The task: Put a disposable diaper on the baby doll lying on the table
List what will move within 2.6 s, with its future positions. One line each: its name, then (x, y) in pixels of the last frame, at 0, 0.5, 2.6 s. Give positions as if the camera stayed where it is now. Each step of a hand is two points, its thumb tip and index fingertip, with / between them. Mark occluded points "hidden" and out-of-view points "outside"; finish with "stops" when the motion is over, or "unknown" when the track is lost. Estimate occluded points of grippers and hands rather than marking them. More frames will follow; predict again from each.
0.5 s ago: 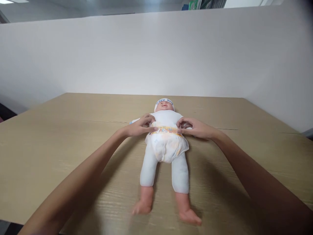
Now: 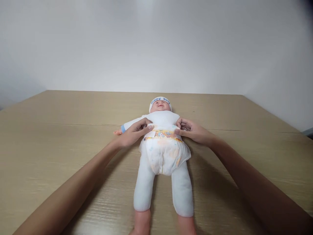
baby doll in white outfit: (163, 140) (163, 140) outside
white disposable diaper: (164, 151) (164, 151) outside
left hand: (154, 127)/(149, 132) (149, 120)/(145, 127) unknown
right hand: (174, 133)/(179, 130) (175, 120)/(177, 120) outside

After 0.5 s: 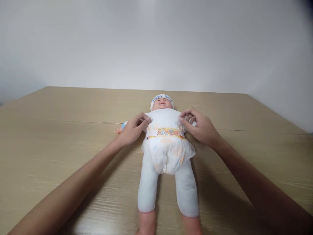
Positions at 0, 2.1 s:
baby doll in white outfit: (165, 138) outside
white disposable diaper: (167, 150) outside
right hand: (179, 119)/(181, 118) outside

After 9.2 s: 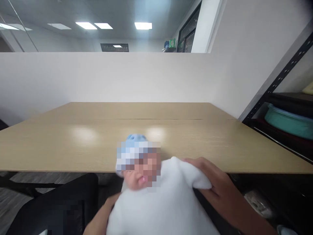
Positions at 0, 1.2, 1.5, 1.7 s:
baby doll in white outfit: (161, 206) (155, 133) (155, 124) (154, 124)
left hand: (134, 207)/(132, 185) (140, 127)/(137, 126) (142, 121)/(139, 118) (140, 121)/(137, 116)
right hand: (196, 178)/(182, 163) (170, 127)/(168, 124) unknown

